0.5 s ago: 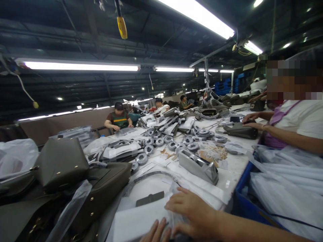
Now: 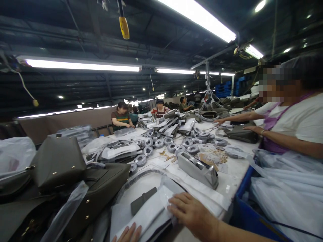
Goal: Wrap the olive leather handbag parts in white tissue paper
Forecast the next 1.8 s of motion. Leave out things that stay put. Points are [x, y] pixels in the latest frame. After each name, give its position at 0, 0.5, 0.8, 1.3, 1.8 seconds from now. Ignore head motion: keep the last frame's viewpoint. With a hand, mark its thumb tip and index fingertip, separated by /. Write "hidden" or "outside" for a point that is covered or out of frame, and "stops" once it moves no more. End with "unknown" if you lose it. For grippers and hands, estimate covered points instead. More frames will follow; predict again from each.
olive handbag wrapped in white tissue: [149, 212] [149, 211] [142, 207] [140, 203] [139, 201]
white tissue paper strip: [198, 187] [198, 187] [198, 187] [187, 180] [190, 169]
right hand: [176, 217]/[169, 213] outside/[174, 237] [158, 229]/[157, 221] [195, 187]/[191, 188] [194, 179]/[193, 184]

